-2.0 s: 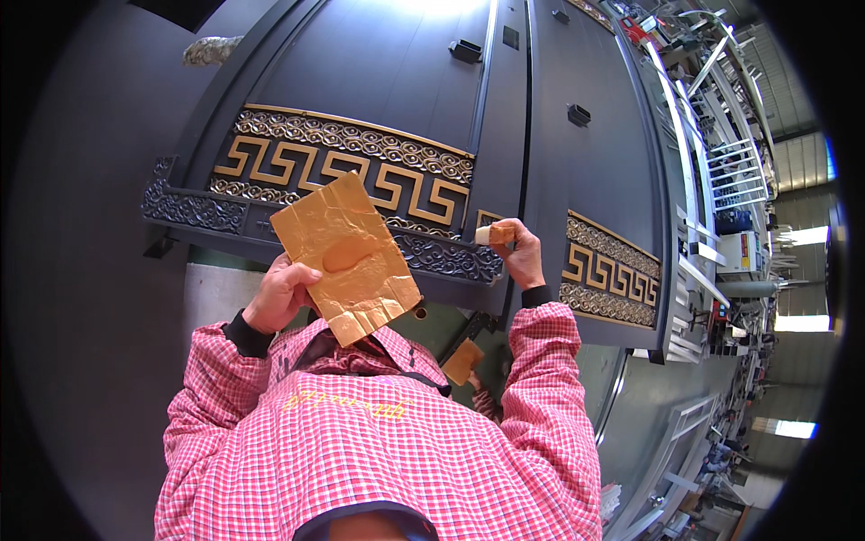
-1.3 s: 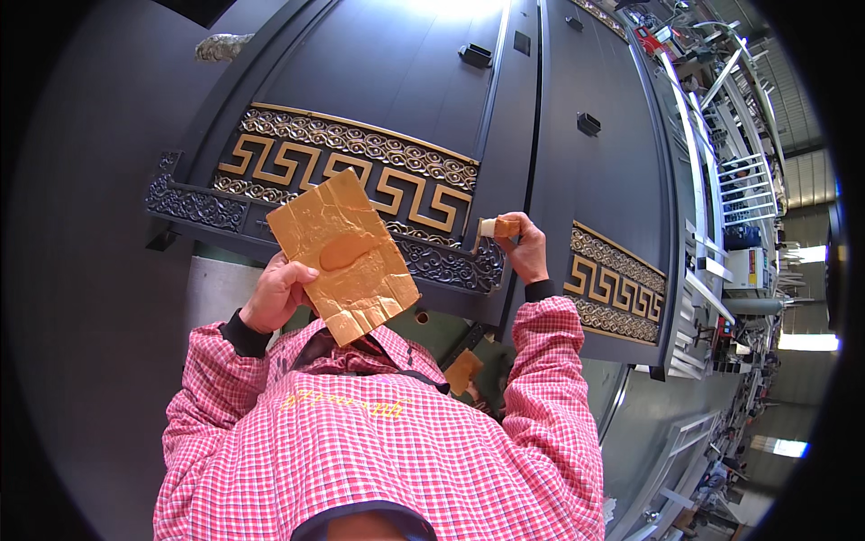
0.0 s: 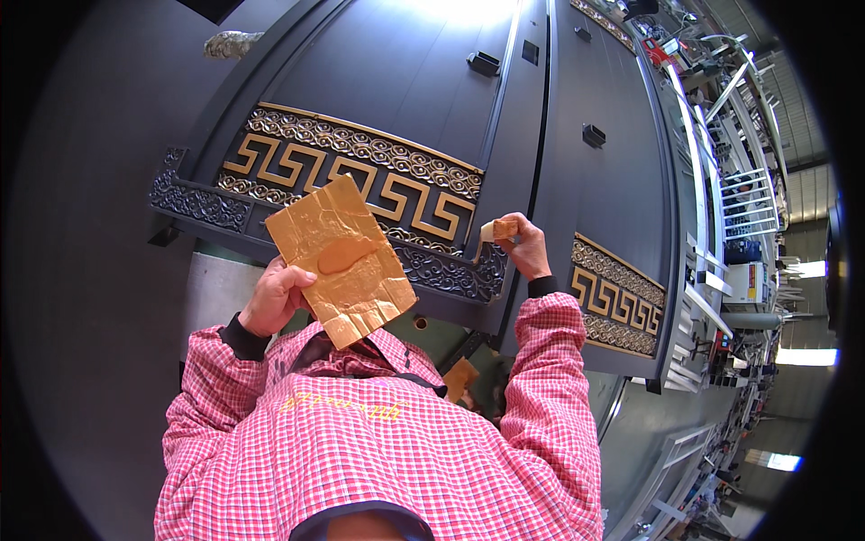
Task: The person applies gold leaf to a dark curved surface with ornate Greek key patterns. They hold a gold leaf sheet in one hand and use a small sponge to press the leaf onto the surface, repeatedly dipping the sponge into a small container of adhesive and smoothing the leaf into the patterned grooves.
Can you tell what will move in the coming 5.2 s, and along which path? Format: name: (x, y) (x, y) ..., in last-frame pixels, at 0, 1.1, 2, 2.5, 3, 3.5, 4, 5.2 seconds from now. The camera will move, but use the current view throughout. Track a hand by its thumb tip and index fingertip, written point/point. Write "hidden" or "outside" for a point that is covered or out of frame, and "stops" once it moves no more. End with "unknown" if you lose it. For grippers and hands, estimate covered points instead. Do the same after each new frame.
gold-coated rectangular sheet: (341, 260) (345, 257) (353, 256) (353, 260) (352, 264) (363, 281) (370, 292) (357, 270)
small gold-stained sponge: (499, 230) (510, 225) (528, 242) (525, 261) (520, 287) (513, 288) (439, 306) (529, 238)
left hand: (306, 271)/(321, 247) (310, 273)/(325, 244) (317, 271)/(335, 242) (316, 272)/(335, 245) (315, 274)/(335, 249) (327, 275)/(351, 258) (337, 279)/(362, 266) (319, 261)/(338, 249)
right hand: (496, 234)/(502, 221) (507, 232)/(514, 220) (524, 249)/(532, 237) (522, 267)/(530, 256) (516, 294)/(525, 283) (504, 300)/(522, 280) (438, 315)/(447, 293) (527, 247)/(534, 233)

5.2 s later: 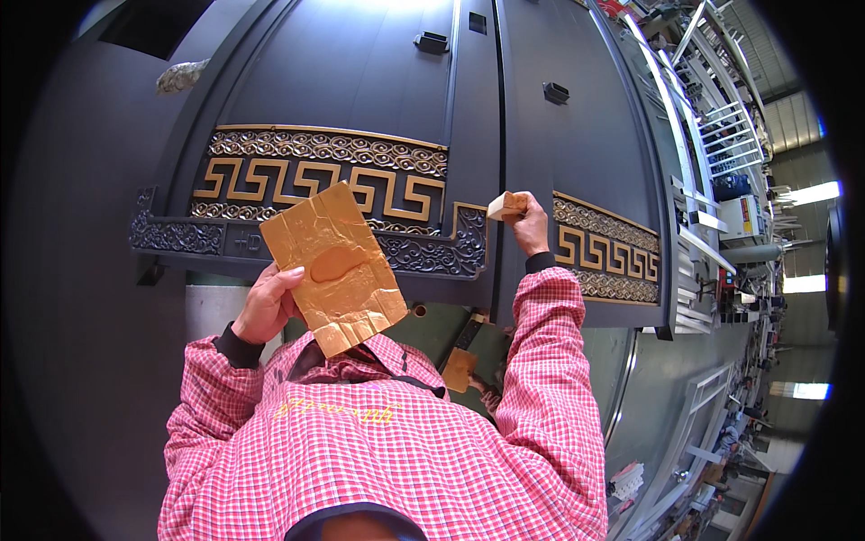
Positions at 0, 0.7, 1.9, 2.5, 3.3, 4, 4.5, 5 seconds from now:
gold-coated rectangular sheet: (334, 268) (339, 270) (336, 279) (339, 275) (319, 274) (302, 271) (298, 233) (317, 217)
small gold-stained sponge: (507, 206) (505, 237) (505, 260) (508, 254) (401, 274) (450, 275) (498, 289) (494, 294)
left hand: (294, 265)/(312, 251) (299, 265)/(317, 252) (296, 274)/(317, 258) (304, 269)/(323, 252) (285, 272)/(309, 252) (266, 263)/(291, 249) (257, 226)/(279, 216) (278, 206)/(296, 201)
right hand: (506, 215)/(511, 199) (503, 245)/(508, 231) (497, 267)/(507, 256) (504, 264)/(520, 251) (396, 288)/(409, 260) (439, 287)/(460, 270) (487, 293)/(508, 288) (481, 296)/(501, 293)

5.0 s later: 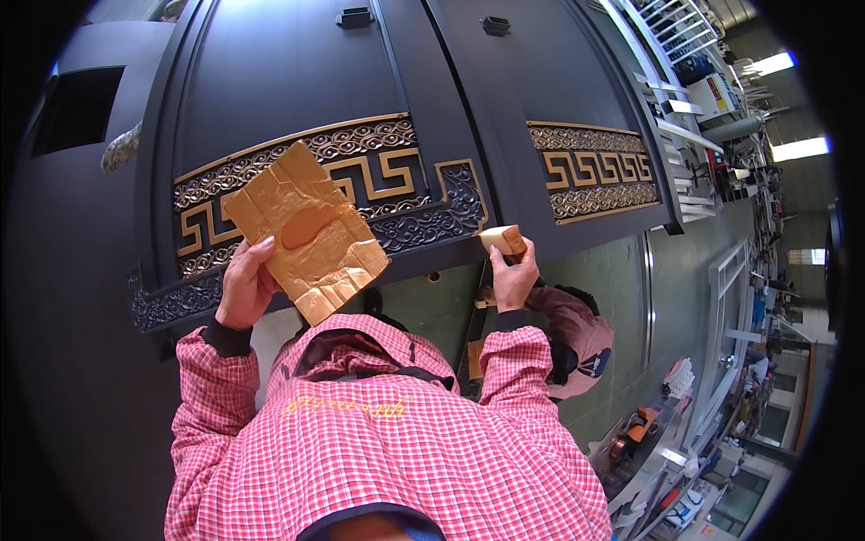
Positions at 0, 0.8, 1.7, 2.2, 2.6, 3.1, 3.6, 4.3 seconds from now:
gold-coated rectangular sheet: (305, 231) (292, 220) (283, 220) (274, 226) (268, 232) (273, 248) (298, 262) (282, 232)
small gold-stained sponge: (501, 241) (485, 244) (468, 251) (437, 258) (401, 268) (392, 263) (336, 260) (505, 246)
left hand: (263, 236)/(279, 223) (248, 222)/(268, 212) (241, 219)/(261, 210) (232, 227)/(253, 214) (225, 232)/(247, 218) (234, 241)/(258, 228) (259, 254)/(284, 238) (243, 228)/(262, 218)
right hand: (489, 248)/(509, 238) (474, 250)/(496, 242) (456, 258)/(478, 250) (426, 267)/(447, 257) (391, 276)/(412, 266) (376, 274)/(400, 254) (337, 275)/(338, 253) (495, 250)/(517, 247)

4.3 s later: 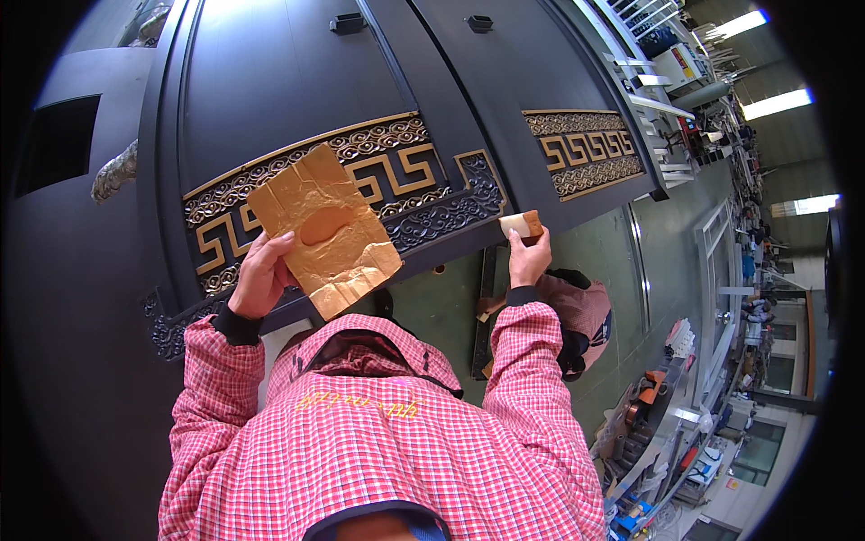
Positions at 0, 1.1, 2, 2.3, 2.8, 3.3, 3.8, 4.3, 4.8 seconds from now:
gold-coated rectangular sheet: (324, 230) (319, 225) (311, 233) (306, 236) (313, 246) (311, 247) (255, 250) (246, 271) (248, 278)
small gold-stained sponge: (520, 225) (504, 224) (435, 255) (400, 272) (423, 232) (356, 226) (385, 197) (370, 211) (371, 210)
left hand: (285, 230)/(300, 219) (279, 232)/(295, 216) (270, 234)/(287, 223) (263, 240)/(279, 228) (274, 245)/(293, 232) (271, 254)/(289, 235) (218, 272)/(231, 251) (218, 303)/(225, 283) (221, 314)/(227, 297)
right hand: (512, 229)/(531, 224) (496, 229)/(518, 223) (425, 265)/(444, 252) (390, 283)/(407, 267) (409, 248)/(429, 221) (365, 236)/(362, 210) (386, 206)/(381, 188) (376, 215)/(363, 201) (377, 210)/(359, 203)

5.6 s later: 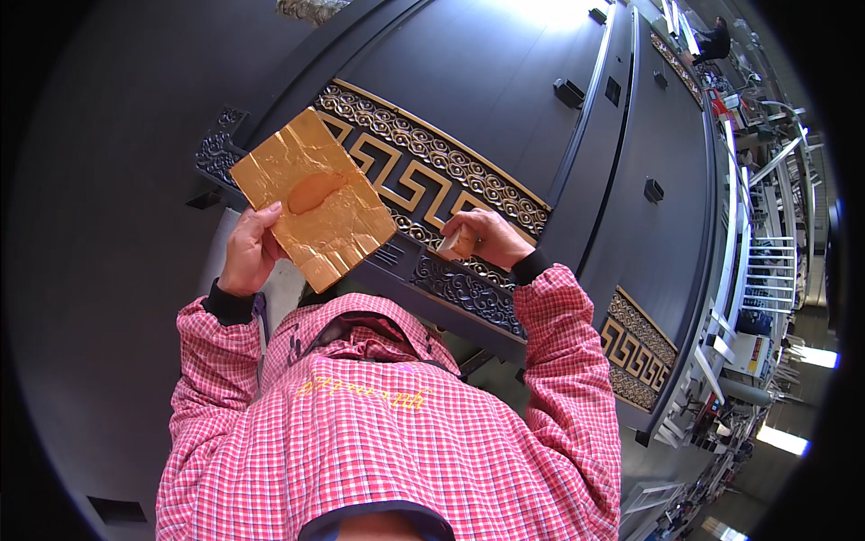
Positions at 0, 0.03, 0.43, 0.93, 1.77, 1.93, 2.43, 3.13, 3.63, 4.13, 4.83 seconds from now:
gold-coated rectangular sheet: (314, 197) (313, 198) (313, 202) (316, 201) (326, 197) (328, 196) (328, 194) (334, 192) stops
small gold-stained sponge: (457, 243) (456, 243) (463, 246) (475, 255) (500, 267) (504, 271) (517, 279) (538, 282) (527, 293) (538, 296) (540, 295)
left hand: (268, 205)/(286, 191) (268, 206)/(287, 191) (267, 212)/(284, 197) (270, 209)/(287, 194) (281, 200)/(298, 190) (282, 197)/(299, 187) (282, 197)/(302, 183) (288, 190)/(308, 178) (292, 189)/(312, 177) stops
right hand: (456, 249)/(449, 232) (455, 249)/(447, 232) (463, 253)/(452, 237) (475, 259)/(465, 246) (496, 273)/(488, 262) (501, 275)/(494, 263) (513, 283)/(507, 272) (534, 289)/(538, 271) (527, 299)/(532, 286) (537, 302)/(543, 289) (539, 302)/(545, 288)

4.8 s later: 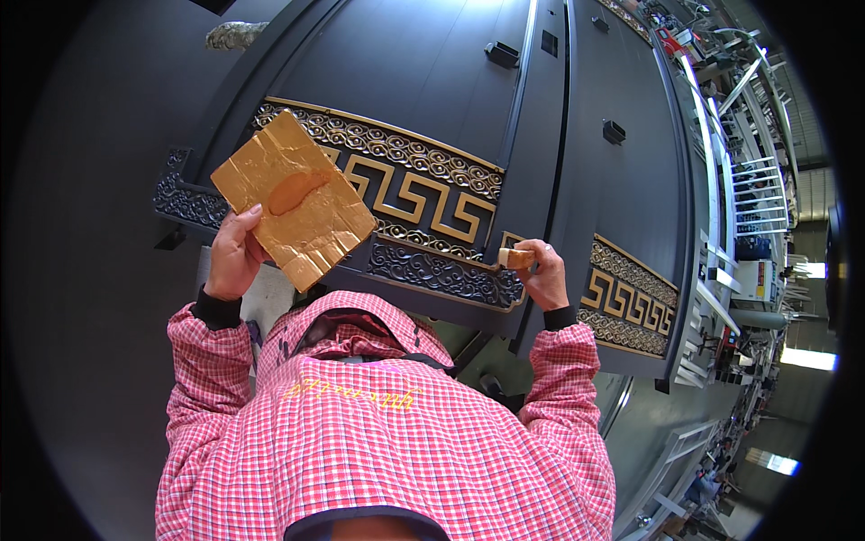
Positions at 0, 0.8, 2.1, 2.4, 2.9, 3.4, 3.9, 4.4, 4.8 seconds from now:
gold-coated rectangular sheet: (293, 199) (300, 208) (142, 247) (118, 269) (117, 279) (116, 279) (122, 274) (126, 270) (128, 266)
small gold-stained sponge: (516, 258) (514, 234) (179, 148) (202, 119) (210, 113) (213, 120) (212, 121) (213, 122) (223, 124)
left hand: (250, 207)/(269, 190) (261, 217)/(282, 201) (125, 266)/(140, 250) (105, 296)/(115, 279) (102, 306)/(110, 293) (103, 303)/(109, 288) (109, 299)/(114, 286) (113, 296)/(118, 283) (115, 292)/(120, 280)
right hand: (517, 266)/(519, 250) (509, 246)/(517, 223) (183, 158)/(178, 130) (206, 127)/(201, 104) (215, 117)/(205, 104) (220, 123)/(207, 115) (219, 122)/(206, 116) (219, 123)/(206, 116) (229, 125)/(215, 118)

